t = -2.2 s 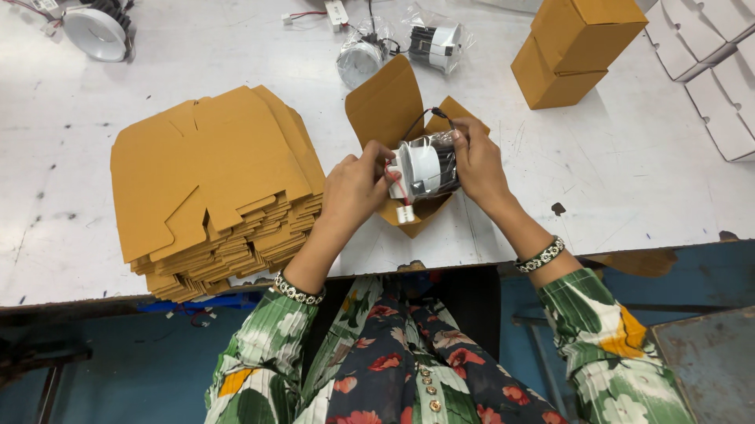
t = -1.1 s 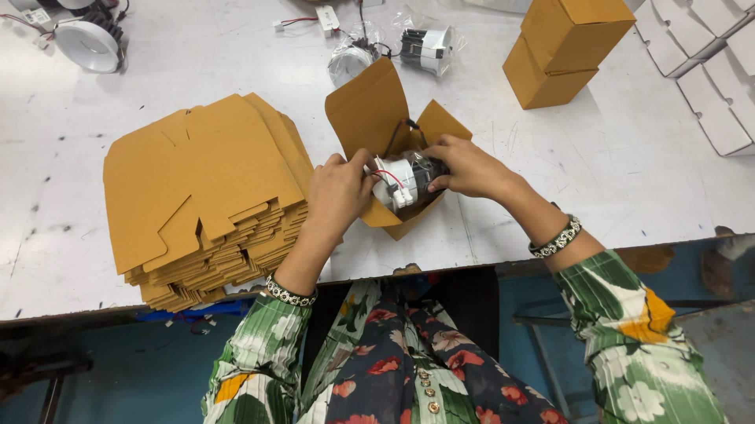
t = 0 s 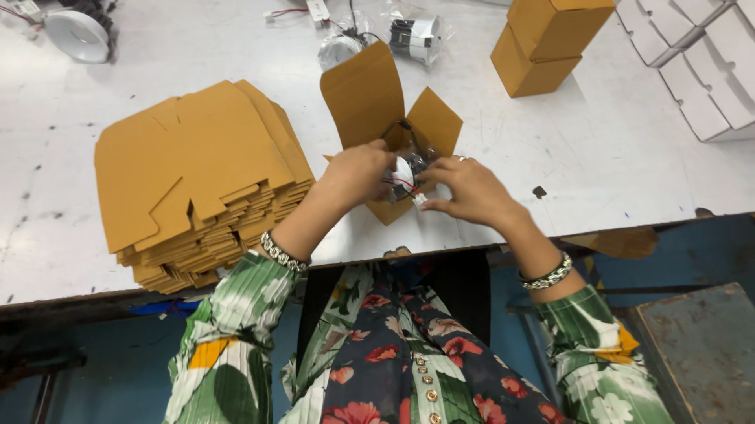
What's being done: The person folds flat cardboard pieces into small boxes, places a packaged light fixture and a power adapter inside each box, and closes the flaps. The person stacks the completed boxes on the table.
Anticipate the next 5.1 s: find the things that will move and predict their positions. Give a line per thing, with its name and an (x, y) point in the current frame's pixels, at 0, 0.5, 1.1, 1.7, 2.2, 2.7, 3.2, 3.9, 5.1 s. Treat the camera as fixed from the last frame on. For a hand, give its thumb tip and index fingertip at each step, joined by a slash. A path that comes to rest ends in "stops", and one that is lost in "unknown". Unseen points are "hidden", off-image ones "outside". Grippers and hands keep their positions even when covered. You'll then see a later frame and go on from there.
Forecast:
open brown cardboard box: (393, 165) (393, 165) (393, 165) (393, 165) (393, 165) (359, 192) (376, 186) stops
plastic-wrapped light fixture with adapter: (403, 174) (355, 189) (340, 178) (375, 191) (377, 197) (373, 205) (386, 202) (379, 207) (377, 208)
stack of flat brown cardboard blanks: (196, 165) (196, 165) (196, 165) (196, 165) (196, 165) (136, 180) (114, 172) stops
left hand: (386, 191)/(389, 173) (329, 226)/(314, 221) (357, 227)/(355, 205) (373, 212)/(375, 194) (374, 200)/(377, 184) (374, 201)/(371, 182) (383, 185)/(393, 173) (370, 182)/(385, 178) (384, 222)/(401, 180)
right hand: (422, 207)/(421, 183) (353, 207)/(347, 204) (370, 198)/(373, 188) (400, 199)/(392, 186) (400, 206)/(396, 199) (410, 205)/(410, 201) (455, 176)/(450, 172) (415, 190)/(413, 190) (423, 179)/(418, 189)

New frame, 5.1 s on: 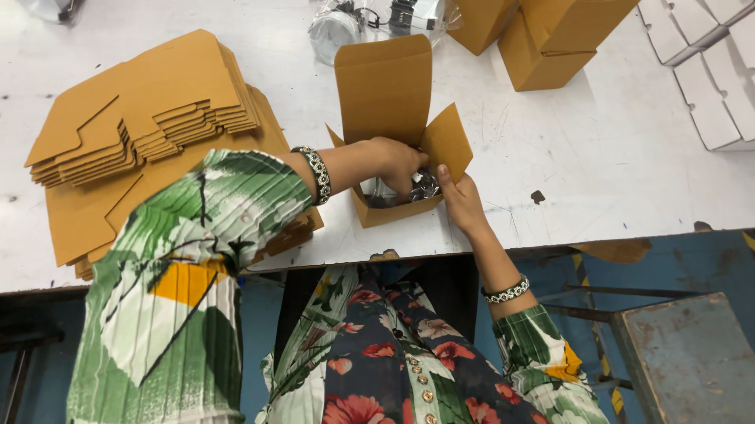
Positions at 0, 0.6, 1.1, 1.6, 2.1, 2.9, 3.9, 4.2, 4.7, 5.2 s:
open brown cardboard box: (396, 165) (394, 161) (397, 159) (397, 159) (404, 159) (405, 158) (416, 158) (414, 154) (411, 150) (331, 139)
plastic-wrapped light fixture with adapter: (399, 186) (394, 182) (401, 175) (401, 175) (401, 175) (387, 169) (405, 174) (404, 170) (406, 165) (350, 156)
left hand: (398, 205)/(420, 166) (396, 191)/(420, 158) (331, 98)/(335, 88) (378, 169)/(391, 159) (396, 183)/(391, 151) (338, 174)/(349, 154) (417, 137)/(406, 125) (401, 148)/(398, 134) (386, 154)/(382, 154) (324, 150)/(316, 137)
right hand: (443, 167)/(435, 178) (437, 168)/(434, 167) (466, 168)/(460, 137) (416, 168)/(410, 156) (419, 159)/(434, 127) (405, 141)/(401, 139) (442, 161)/(450, 163) (439, 162)/(435, 155) (439, 148)/(432, 137) (359, 153)/(362, 154)

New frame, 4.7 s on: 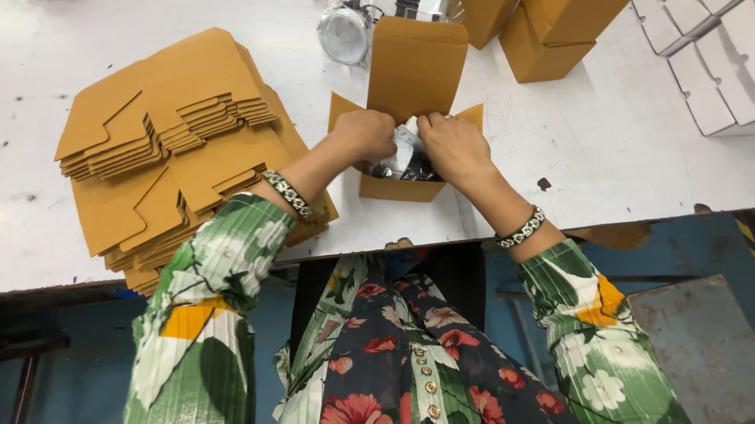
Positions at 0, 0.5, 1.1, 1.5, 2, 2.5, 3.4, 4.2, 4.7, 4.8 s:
open brown cardboard box: (407, 141) (327, 134) (342, 124) (402, 140) (401, 142) (398, 143) (400, 147) (404, 161) stops
plastic-wrapped light fixture with adapter: (405, 155) (348, 150) (336, 136) (391, 150) (397, 155) (406, 164) (384, 150) (394, 179) stops
left hand: (382, 147)/(378, 147) (319, 146)/(311, 133) (307, 134)/(322, 111) (379, 125)/(374, 115) (401, 136)/(401, 118) (416, 170)/(420, 158) (416, 179)/(420, 173) (377, 163)/(387, 139) (302, 98)/(314, 79) (321, 109)/(327, 96)
right hand: (435, 139)/(427, 128) (355, 147)/(358, 148) (366, 135)/(366, 132) (452, 110)/(453, 87) (476, 147)/(468, 135) (462, 145)/(450, 123) (407, 196)/(445, 114) (420, 220)/(439, 135) (445, 150)/(444, 130) (439, 146)/(449, 127)

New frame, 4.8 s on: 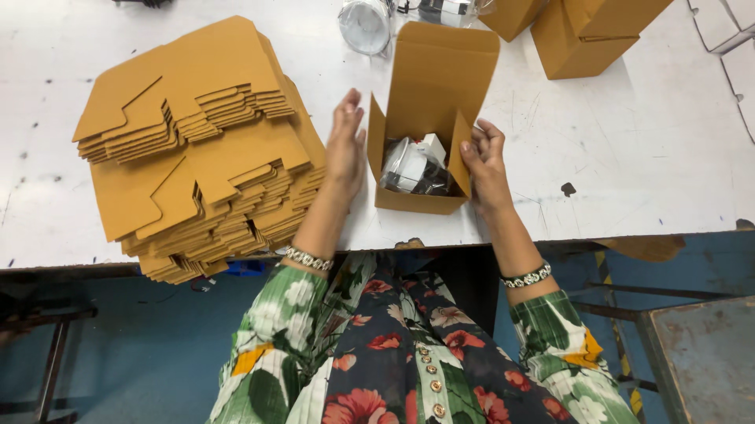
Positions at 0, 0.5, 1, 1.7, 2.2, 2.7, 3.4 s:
plastic-wrapped light fixture with adapter: (415, 168) (415, 168) (415, 168) (403, 173) (412, 175) (433, 188) (433, 188)
left hand: (351, 97)/(357, 84) (420, 151)/(400, 121) (366, 113)/(385, 103) (390, 114)/(402, 116) (400, 131)/(400, 115) (417, 151)/(403, 124) (430, 157)/(411, 127)
right hand: (466, 141)/(477, 123) (443, 154)/(452, 127) (442, 170)/(451, 155) (393, 186)/(402, 161) (396, 183)/(414, 141) (480, 156)/(493, 141) (447, 157)/(459, 123)

